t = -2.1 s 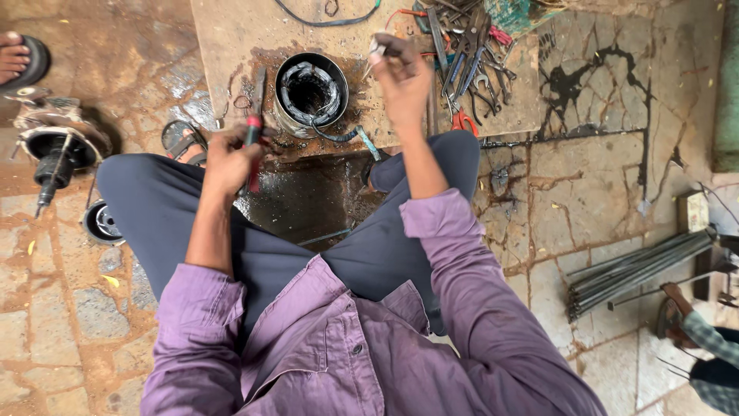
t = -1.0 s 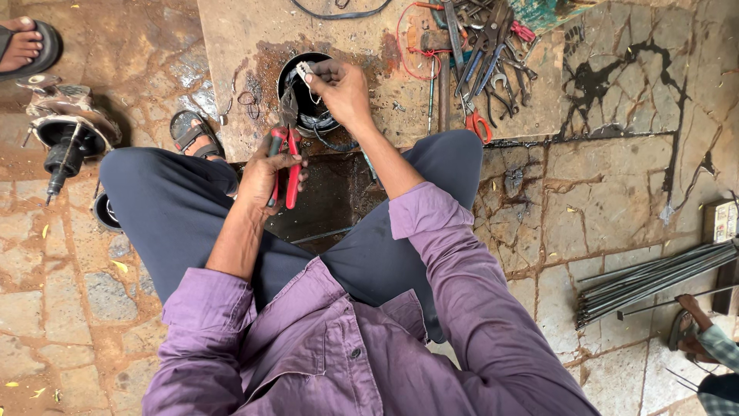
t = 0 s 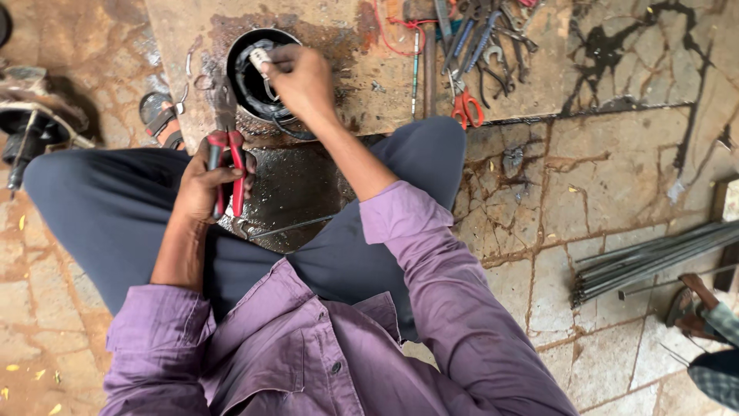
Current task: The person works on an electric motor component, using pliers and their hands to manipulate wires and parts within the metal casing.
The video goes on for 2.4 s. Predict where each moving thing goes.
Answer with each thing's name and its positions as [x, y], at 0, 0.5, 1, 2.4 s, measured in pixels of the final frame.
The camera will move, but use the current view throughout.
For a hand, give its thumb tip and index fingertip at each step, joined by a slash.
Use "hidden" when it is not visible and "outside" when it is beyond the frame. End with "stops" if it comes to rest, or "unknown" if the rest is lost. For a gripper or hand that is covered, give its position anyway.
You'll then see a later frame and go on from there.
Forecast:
red-handled pliers: [226, 141] [196, 121] [199, 115] [199, 114]
left hand: [237, 176]/[238, 144] [202, 162]/[189, 136] [195, 154]/[176, 142] [201, 148]/[172, 129]

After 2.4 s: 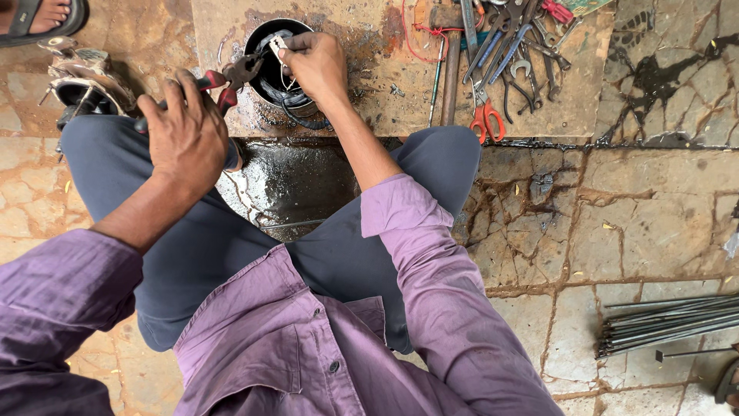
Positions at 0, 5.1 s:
red-handled pliers: [219, 87] [233, 120]
left hand: [215, 117]/[194, 97] [239, 143]/[226, 122]

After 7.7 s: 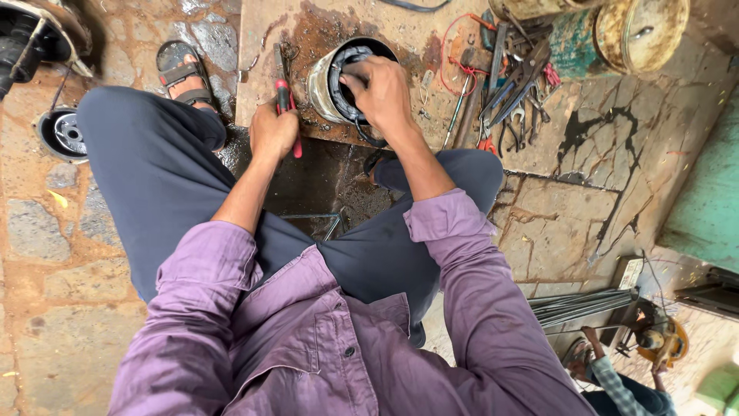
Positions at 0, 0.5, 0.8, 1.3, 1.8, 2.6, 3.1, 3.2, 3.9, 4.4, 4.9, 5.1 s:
red-handled pliers: [285, 97] [288, 96] [293, 101] [307, 104] [327, 97] stops
round metal motor casing with windings: [350, 81] [355, 82] [355, 82] [356, 79] [360, 83] [350, 90] [343, 84] [345, 81] [369, 91] [363, 91] stops
small white component with wire leads: hidden hidden [428, 81] [428, 81] [428, 81] [428, 81] [428, 81] [428, 81] [428, 81] [428, 81] [442, 75] [412, 79]
left hand: [291, 112]/[290, 113] [290, 114]/[290, 112] [292, 114]/[294, 119] [302, 117]/[300, 103] [311, 84]/[309, 77] [335, 85]/[313, 53] [327, 81]/[320, 42] [325, 85]/[323, 48] [352, 111]/[323, 106] [312, 76]/[305, 76] [303, 63]/[297, 63] [304, 63]/[298, 61]
right hand: [345, 78]/[347, 70] [407, 69]/[407, 63] [436, 58]/[453, 37] [368, 128]/[360, 103] [376, 118]/[381, 108] [379, 158]/[375, 153] [356, 95]/[381, 109] [364, 94]/[383, 93] [389, 65]/[388, 40] [430, 93]/[441, 93] [445, 75]/[449, 75] [421, 68]/[428, 63]

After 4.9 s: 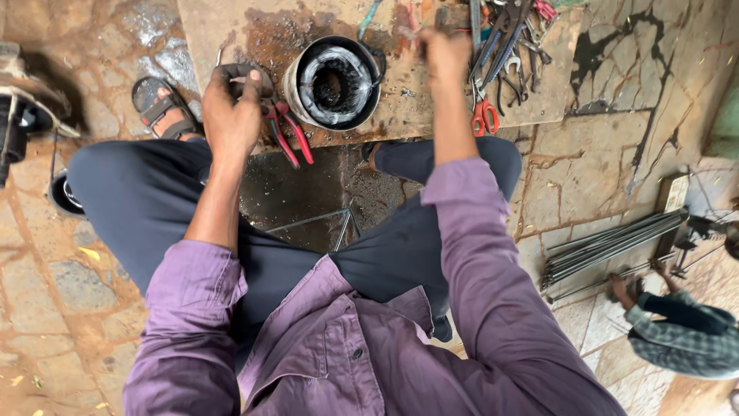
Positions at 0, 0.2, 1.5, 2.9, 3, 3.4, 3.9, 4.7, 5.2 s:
small white component with wire leads: [413, 42] [369, 70] [418, 26] [405, 58] stops
left hand: [254, 74]/[248, 74] [256, 74]/[250, 72] [263, 79]/[263, 81] [293, 98]/[288, 88] [294, 97]/[289, 87] [298, 98]/[290, 90] [300, 97]/[292, 84] [304, 100]/[292, 86] [307, 99]/[295, 82]
right hand: [420, 36]/[425, 35] [383, 47]/[390, 39] [427, 23]/[425, 25] [310, 86]/[310, 73] [310, 85]/[312, 74] [312, 87]/[312, 77] [315, 82]/[315, 72] [316, 89]/[316, 74] [318, 88]/[318, 72]

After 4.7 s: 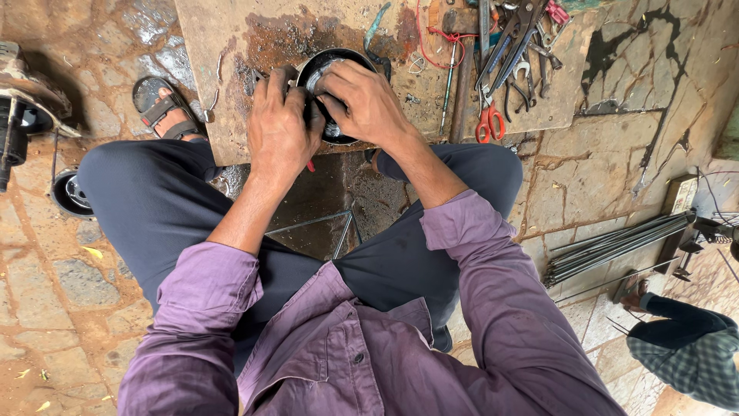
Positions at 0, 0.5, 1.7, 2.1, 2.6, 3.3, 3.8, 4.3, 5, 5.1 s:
left hand: [314, 112]/[302, 98] [317, 111]/[305, 95] [314, 109]/[304, 93] [314, 107]/[306, 92] [313, 108]/[306, 88] [319, 111]/[307, 95] [321, 105]/[315, 96] [323, 108]/[313, 94] [326, 108]/[320, 94] [327, 110]/[320, 93]

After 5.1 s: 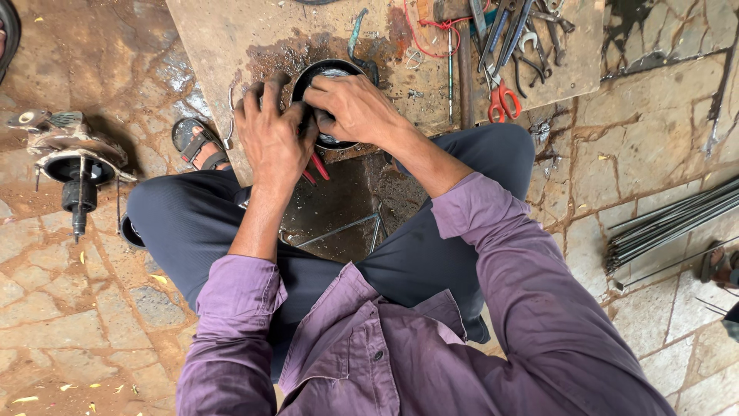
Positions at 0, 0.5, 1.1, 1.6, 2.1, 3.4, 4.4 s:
left hand: [310, 124]/[301, 109] [294, 118]/[286, 113] [257, 88]/[244, 84] [251, 88]/[241, 83] [250, 88]/[239, 83] [309, 126]/[298, 117] [307, 115]/[303, 107]
right hand: [323, 119]/[317, 101] [319, 111]/[321, 99] [318, 118]/[315, 103] [326, 113]/[328, 107] [322, 115]/[324, 109] [321, 105]/[323, 103] [322, 100]/[323, 92]

